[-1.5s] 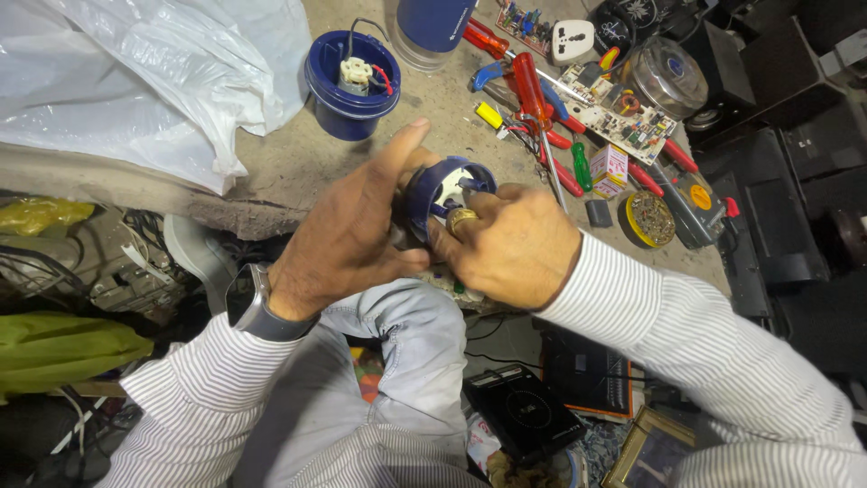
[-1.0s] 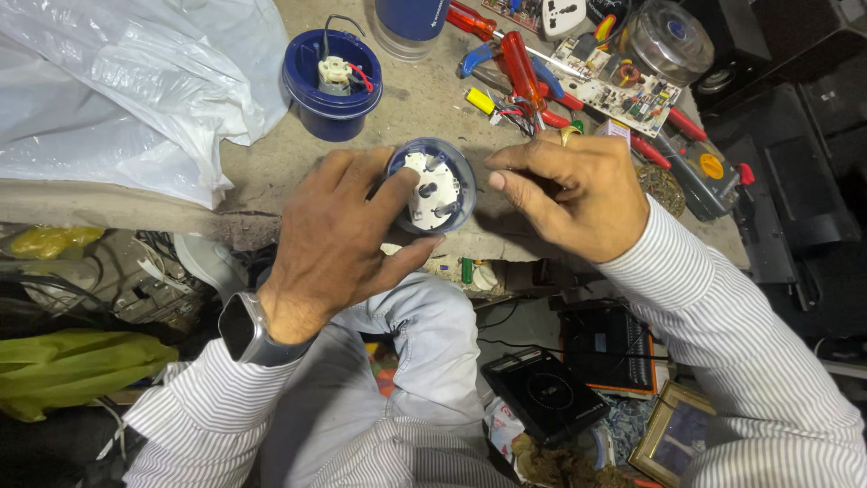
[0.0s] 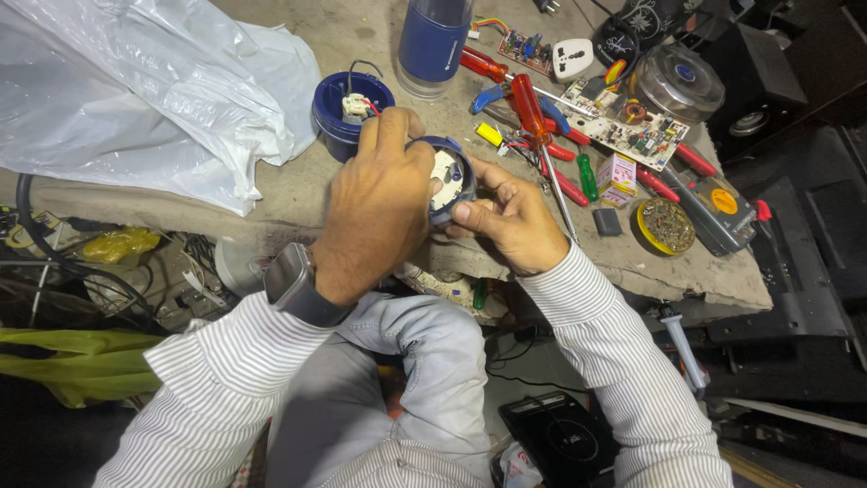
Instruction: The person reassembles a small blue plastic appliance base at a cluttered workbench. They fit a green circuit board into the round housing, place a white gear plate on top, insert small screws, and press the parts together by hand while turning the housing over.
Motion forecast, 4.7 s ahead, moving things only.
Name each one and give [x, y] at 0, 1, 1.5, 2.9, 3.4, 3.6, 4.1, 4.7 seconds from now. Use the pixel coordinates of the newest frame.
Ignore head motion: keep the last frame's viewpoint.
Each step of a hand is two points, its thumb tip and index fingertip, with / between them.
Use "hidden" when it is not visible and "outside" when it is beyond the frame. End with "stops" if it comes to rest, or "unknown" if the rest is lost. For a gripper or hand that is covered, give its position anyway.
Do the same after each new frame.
empty round blue housing cup: [440, 182] [443, 171] [436, 162] [455, 183] stops
green and white rounded circuit board: [443, 179] [448, 171] [440, 160] [492, 169] [489, 154] [480, 152] [458, 167] [466, 171]
left hand: [432, 194]/[421, 168] [430, 164]/[425, 161] [421, 158]/[417, 150] [481, 221]/[450, 124] [440, 170]/[439, 145] [461, 218]/[419, 95] [471, 235]/[412, 102] [466, 241]/[414, 110]
right hand: [457, 209]/[451, 158] [468, 180]/[443, 175] [459, 188]/[484, 136] [520, 179]/[527, 161] [514, 161]/[524, 143] [502, 175]/[511, 163] [476, 206]/[470, 183] [475, 211]/[477, 192]

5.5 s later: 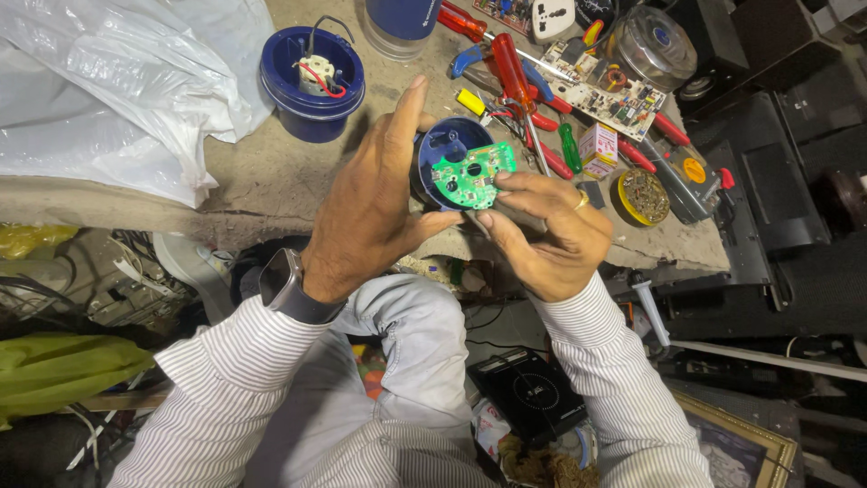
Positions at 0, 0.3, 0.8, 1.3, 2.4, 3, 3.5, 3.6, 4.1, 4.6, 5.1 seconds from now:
empty round blue housing cup: [452, 163] [455, 166] [456, 166] [461, 178] stops
green and white rounded circuit board: [471, 176] [462, 180] [460, 177] [458, 188] [565, 141] [518, 171] [476, 167] [475, 166] [469, 175] [466, 168] [453, 185]
left hand: [465, 228]/[416, 78] [467, 228]/[414, 78] [466, 229]/[412, 81] [451, 230]/[429, 104] [442, 229]/[409, 88] [454, 227]/[420, 88] [444, 224]/[417, 89] [443, 223]/[418, 87] [444, 226]/[425, 92] [440, 224]/[430, 97] [435, 224]/[421, 93]
right hand: [486, 213]/[505, 195] [477, 216]/[491, 204] [474, 215]/[489, 204] [474, 222]/[492, 182] [602, 131]/[577, 137] [537, 207]/[558, 210] [477, 208]/[504, 205] [476, 206]/[503, 205] [522, 172]/[515, 177] [507, 166]/[504, 170] [498, 186]/[497, 186]

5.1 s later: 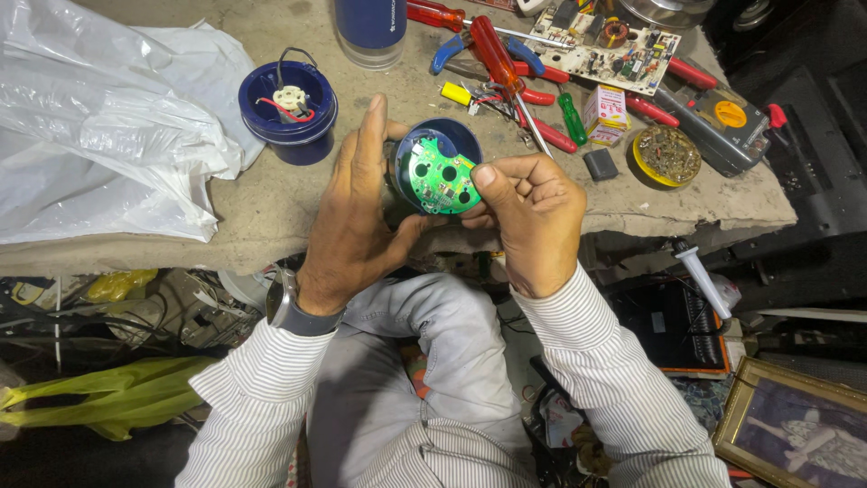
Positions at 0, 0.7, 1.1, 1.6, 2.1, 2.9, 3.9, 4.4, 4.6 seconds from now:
empty round blue housing cup: [436, 167] [434, 168] [441, 166] [441, 178] [440, 182] [439, 182] [414, 162] stops
green and white rounded circuit board: [443, 178] [439, 174] [531, 124] [513, 133] [499, 139] [461, 162] [388, 109] [388, 109] hidden
white plastic bag: [119, 122] [119, 122] [119, 122] [119, 122] [119, 122] [119, 122] [119, 122] [53, 75] [63, 118]
left hand: [426, 220]/[371, 96] [452, 223]/[369, 85] [463, 247]/[364, 73] [467, 254]/[363, 82] [458, 245]/[368, 90] [457, 244]/[368, 93] [201, 201]/[176, 191] [110, 152]/[59, 103] [139, 212]/[20, 128]
right hand: [486, 170]/[488, 171] [482, 177]/[500, 160] [550, 159]/[563, 127] [539, 164]/[552, 138] [522, 171]/[537, 153] [499, 192]/[508, 186] [347, 80]/[364, 53] [208, 13]/outside [146, 39]/outside

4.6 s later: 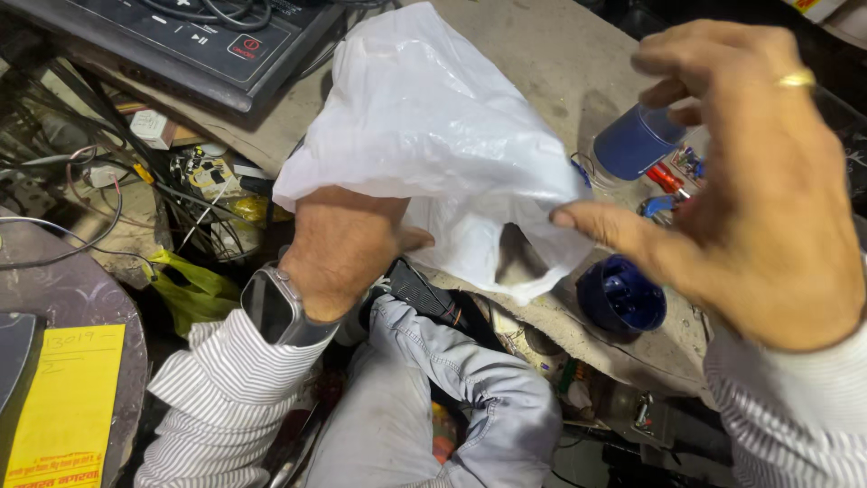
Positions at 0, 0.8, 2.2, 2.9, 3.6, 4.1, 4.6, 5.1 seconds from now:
white plastic bag: [433, 142] [443, 114] [439, 114] [441, 100] [455, 96] [450, 103] [458, 77] [460, 85]
small round blue lid: hidden [485, 158] [502, 126] hidden hidden hidden [510, 120] hidden
purple cylindrical battery: hidden hidden [459, 143] hidden hidden [425, 147] [423, 103] [465, 96]
left hand: [422, 225]/[423, 143] [444, 207]/[463, 124] [444, 144]/[453, 124] [438, 122]/[438, 107] [452, 182]/[451, 100] [449, 194]/[422, 147] [450, 150]/[424, 73] [493, 87]/[498, 93]
right hand: [614, 172]/[648, 72] [489, 206]/[501, 153] [510, 134]/[497, 113] [490, 152]/[491, 138] [489, 107]/[494, 85] [485, 130]/[485, 103] [470, 93]/[455, 73] [484, 83]/[474, 62]

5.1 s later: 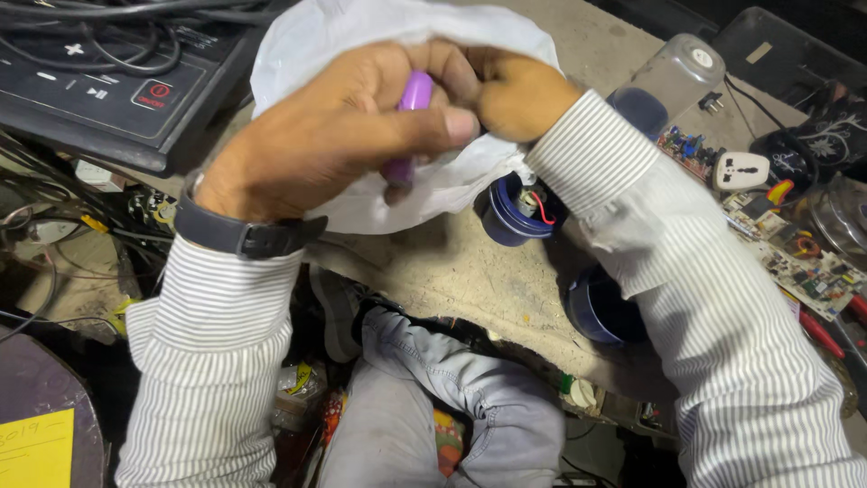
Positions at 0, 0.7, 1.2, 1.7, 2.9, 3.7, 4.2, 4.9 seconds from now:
white plastic bag: [406, 108] hidden hidden [452, 220] [427, 145] [414, 142] [408, 141] [415, 154]
purple cylindrical battery: [409, 125] hidden hidden [624, 181] hidden hidden hidden [609, 218]

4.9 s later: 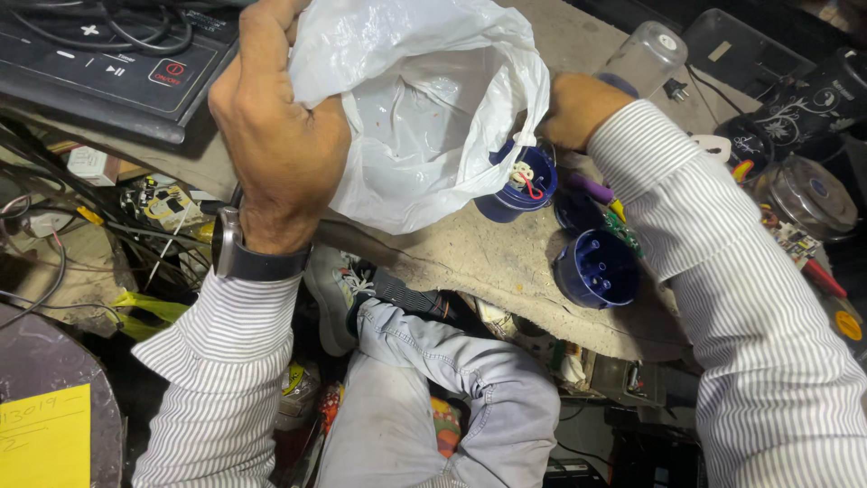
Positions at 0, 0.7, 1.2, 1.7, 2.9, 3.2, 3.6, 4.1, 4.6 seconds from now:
green and white rounded circuit board: [620, 229] [620, 229] [620, 229] [620, 229] [676, 265] [652, 272] [649, 274] stops
blue motor housing with wires: [516, 182] [516, 182] [516, 182] [516, 182] [476, 167] [495, 191] [501, 197] [498, 199] [502, 205]
white plastic bag: [420, 108] [467, 46] [499, 72] hidden [409, 84] stops
left hand: [314, 72]/[304, 7] [372, 110]/[387, 42] unknown
right hand: [528, 122]/[523, 92] [452, 77]/[446, 52] [495, 110]/[490, 80] [683, 216]/[691, 183] [708, 296]/[712, 288] [674, 302]/[684, 290] [664, 306]/[674, 292] [662, 308]/[671, 294] [658, 308]/[668, 296]

